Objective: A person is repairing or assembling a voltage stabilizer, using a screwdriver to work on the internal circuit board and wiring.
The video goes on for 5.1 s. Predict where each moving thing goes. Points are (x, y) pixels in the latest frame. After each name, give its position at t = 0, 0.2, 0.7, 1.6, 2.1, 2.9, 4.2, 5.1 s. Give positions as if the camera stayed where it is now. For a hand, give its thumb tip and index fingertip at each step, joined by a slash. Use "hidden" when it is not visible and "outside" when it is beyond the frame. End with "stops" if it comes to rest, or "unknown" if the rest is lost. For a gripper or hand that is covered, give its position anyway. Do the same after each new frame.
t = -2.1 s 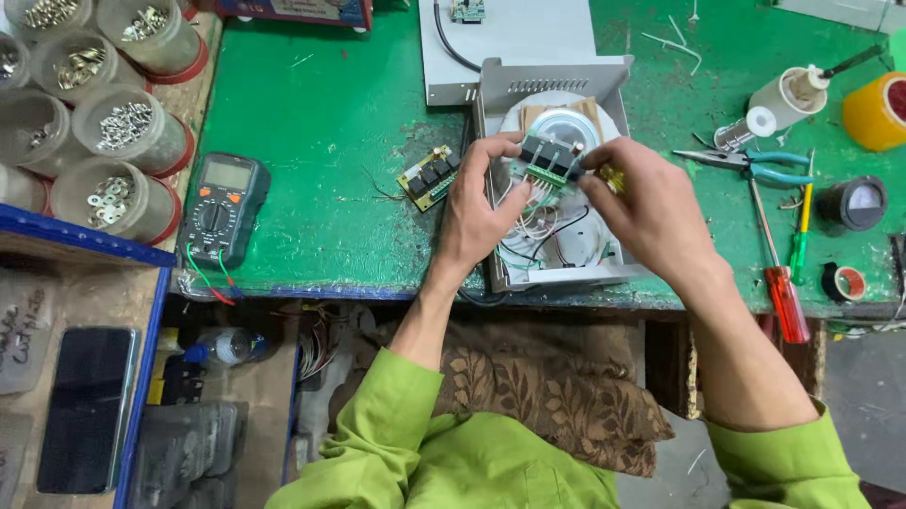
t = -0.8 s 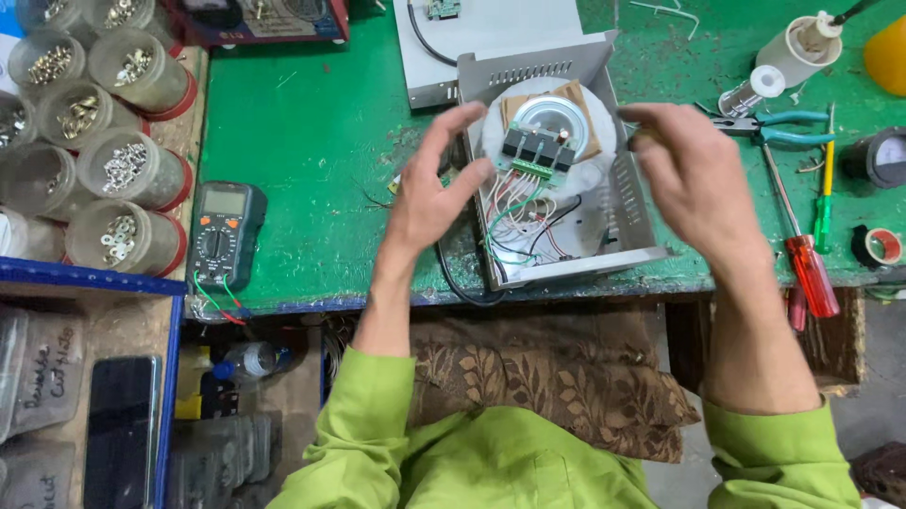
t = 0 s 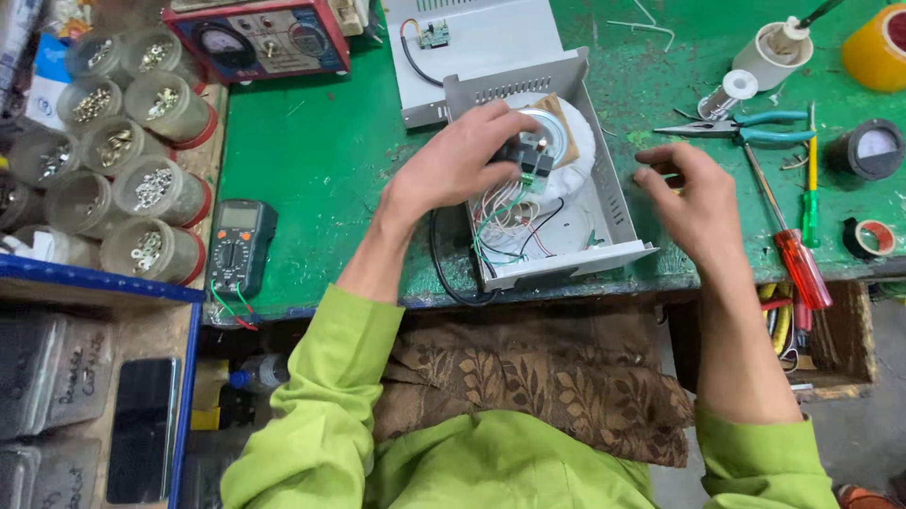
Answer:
green relay circuit board: (525, 157) (527, 158) (528, 160) (518, 151) (516, 185) (510, 197) (518, 217) (517, 211)
left hand: (517, 175)/(533, 123) (533, 186)/(543, 135) (529, 189)/(545, 142) (525, 189)/(536, 118) (533, 220)/(539, 139) (530, 217)/(532, 157) (534, 227)/(539, 173) (535, 221)/(538, 163)
right hand: (639, 176)/(636, 163) (573, 211)/(576, 215) (528, 239)/(531, 239) (570, 209)/(563, 204) (561, 186)/(558, 175) (550, 203)/(551, 192) (541, 206)/(547, 204) (545, 200)/(548, 184)

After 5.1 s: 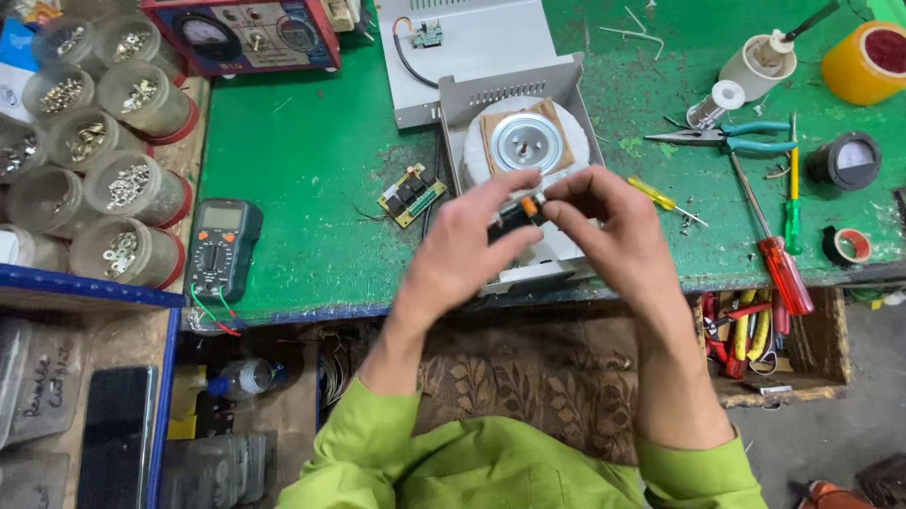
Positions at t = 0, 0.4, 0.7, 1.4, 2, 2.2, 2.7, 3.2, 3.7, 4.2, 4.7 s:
green relay circuit board: (515, 216) (512, 190) (514, 191) (520, 183) (517, 184) (517, 184) (517, 184) (517, 184) (517, 184) (518, 187) (518, 195)
left hand: (535, 227)/(538, 169) (469, 195)/(475, 154) (470, 193)/(479, 152) (326, 190)/(345, 175) (410, 225)/(399, 178) (406, 220)/(399, 179) (389, 214)/(379, 171) (419, 231)/(445, 221) (480, 184)/(473, 148) (506, 205)/(499, 146) (519, 230)/(502, 165)
right hand: (544, 206)/(547, 190) (557, 193)/(553, 158) (551, 207)/(554, 163) (559, 200)/(556, 168) (609, 171)/(602, 146) (631, 166)/(631, 139) (670, 162)/(679, 139) (634, 217)/(623, 213) (630, 219)/(626, 227) (617, 212)/(604, 214) (645, 270)/(671, 275)

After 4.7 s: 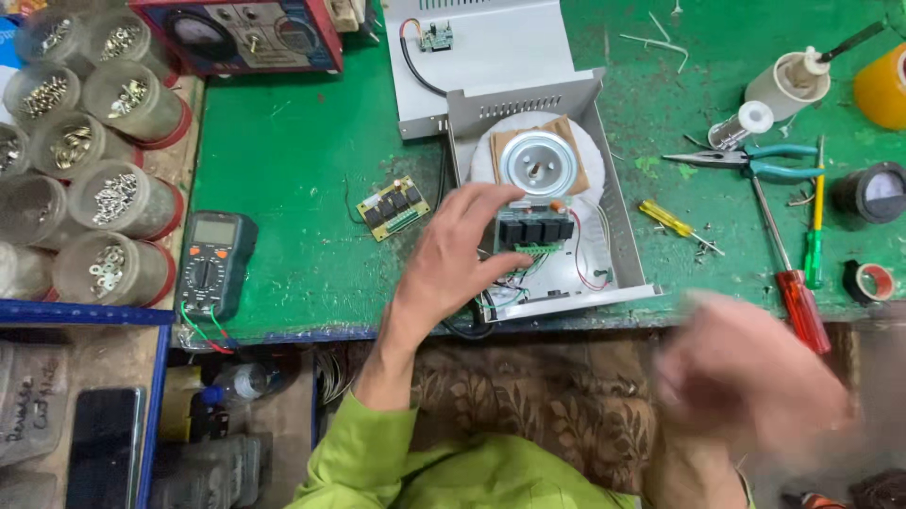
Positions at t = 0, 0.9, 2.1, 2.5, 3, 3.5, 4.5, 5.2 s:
white vented metal cover: (478, 54) (478, 54) (478, 54) (466, 61) (501, 34) (423, 70) (414, 130) (400, 108)
black sleeved cable with white connector: (416, 73) (416, 73) (474, 18) (458, 10) (469, 57) (484, 116) (513, 232) (513, 212)
left hand: (533, 265)/(519, 196) (498, 224)/(476, 157) (452, 34)/(463, 33) (430, 31)/(412, 8) (438, 33)/(439, 20) (375, 62)/(368, 69) (403, 204)/(378, 163) (398, 205)/(345, 167)
right hand: (673, 337)/(702, 345) (551, 283)/(533, 266) (583, 39)/(577, 3) outside outside (580, 137)/(592, 108) (597, 225)/(602, 186) (606, 210)/(612, 173)

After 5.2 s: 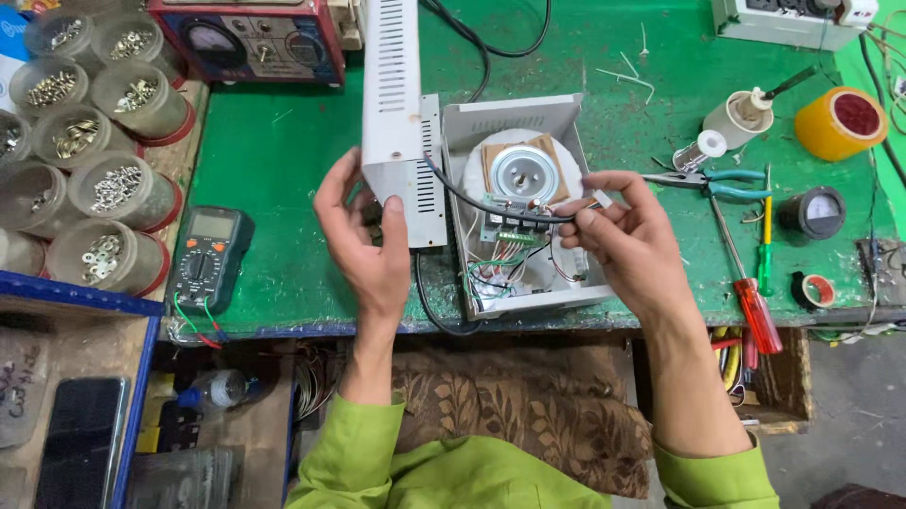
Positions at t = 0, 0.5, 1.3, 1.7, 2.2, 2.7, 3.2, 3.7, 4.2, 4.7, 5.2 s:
green relay circuit board: (515, 223) (515, 223) (506, 226) (508, 227) (509, 225) (505, 228) (505, 228) (505, 228) (492, 227) stops
white vented metal cover: (401, 113) (425, 124) (425, 124) (425, 124) (425, 124) (425, 124) (425, 124) (375, 149) (387, 156) stops
black sleeved cable with white connector: (498, 212) (530, 217) (480, 245) (467, 228) (432, 210) (435, 212) (460, 199) (477, 233) (475, 253) stops
left hand: (395, 200)/(347, 163) (453, 260)/(463, 241) (507, 242)/(474, 187) (508, 239)/(481, 186) (508, 240)/(480, 188) (413, 200)/(422, 187) (430, 186)/(441, 177) (457, 211)/(468, 212) (456, 224)/(469, 211) (459, 219)/(475, 235) (457, 217)/(473, 233)
right hand: (580, 213)/(585, 182) (613, 197)/(626, 178) (524, 205)/(524, 200) (504, 192)/(513, 192) (491, 190)/(508, 193) (489, 194)/(503, 196) (526, 179)/(511, 159) (524, 190)/(514, 179) (517, 202)/(503, 193) (520, 204)/(503, 199) (522, 204)/(501, 201)

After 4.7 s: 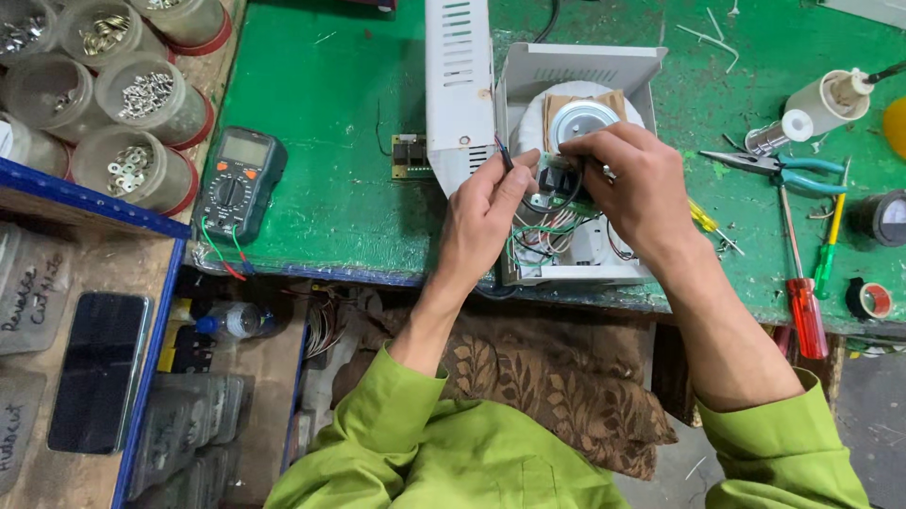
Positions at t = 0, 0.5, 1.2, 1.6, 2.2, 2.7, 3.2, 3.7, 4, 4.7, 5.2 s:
green relay circuit board: (555, 180) (554, 180) (557, 178) (565, 181) (566, 182) (569, 185) (576, 182) (579, 188) stops
white vented metal cover: (459, 88) (459, 88) (459, 88) (477, 63) (485, 30) (492, 59) (492, 59) (449, 92) (463, 70) (755, 91) (696, 81)
black sleeved cable with white connector: (541, 209) (537, 206) (536, 196) (547, 196) (549, 190) (526, 159) (555, 128) stops
left hand: (524, 167)/(535, 188) (521, 165)/(533, 186) (524, 157)/(534, 181) (532, 168)/(535, 179) (531, 158)/(537, 173) (540, 169)/(544, 188) (429, 212)/(428, 207) (439, 154)/(436, 156) (431, 143)/(433, 129) (656, 45)/(690, 35) (629, 17)/(660, 13)
right hand: (584, 160)/(568, 152) (587, 161)/(566, 154) (584, 146)/(565, 152) (585, 158)/(561, 157) (580, 153)/(554, 158) (596, 208)/(585, 175) (575, 219)/(567, 204) (657, 202)/(649, 170) (670, 203)/(666, 173) (735, 220)/(775, 185) (727, 218)/(751, 192)

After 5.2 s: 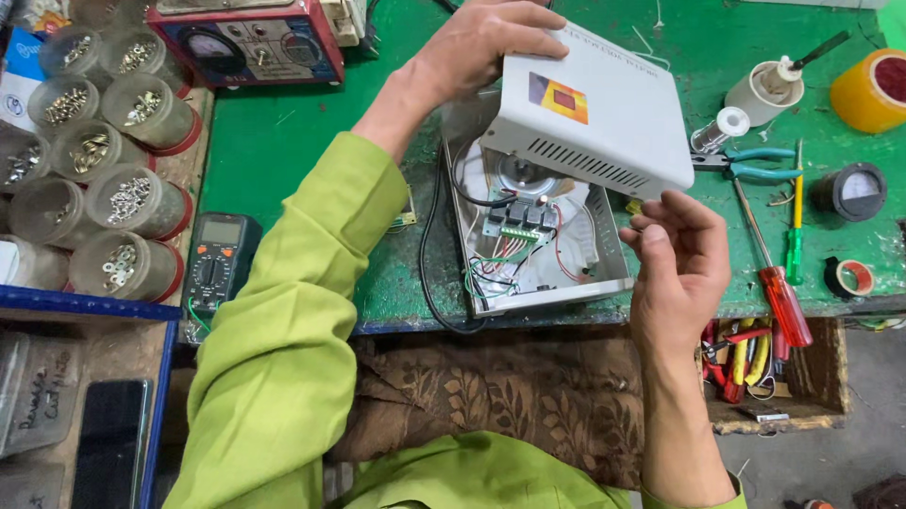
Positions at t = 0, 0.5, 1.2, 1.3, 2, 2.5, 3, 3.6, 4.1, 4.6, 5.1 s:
left hand: (537, 57)/(562, 50) (448, 101)/(456, 64) (487, 218)/(488, 199) (499, 223)/(493, 192) (502, 219)/(509, 187) (496, 224)/(501, 187) (491, 218)/(497, 181) (489, 218)/(494, 179) (491, 216)/(494, 181) stops
right hand: (653, 228)/(671, 200) (619, 227)/(621, 201) (566, 248)/(558, 191) (570, 258)/(561, 197) (557, 262)/(572, 192) (560, 255)/(562, 196) (561, 241)/(567, 187) (561, 232)/(569, 189) (558, 236)/(569, 194) stops

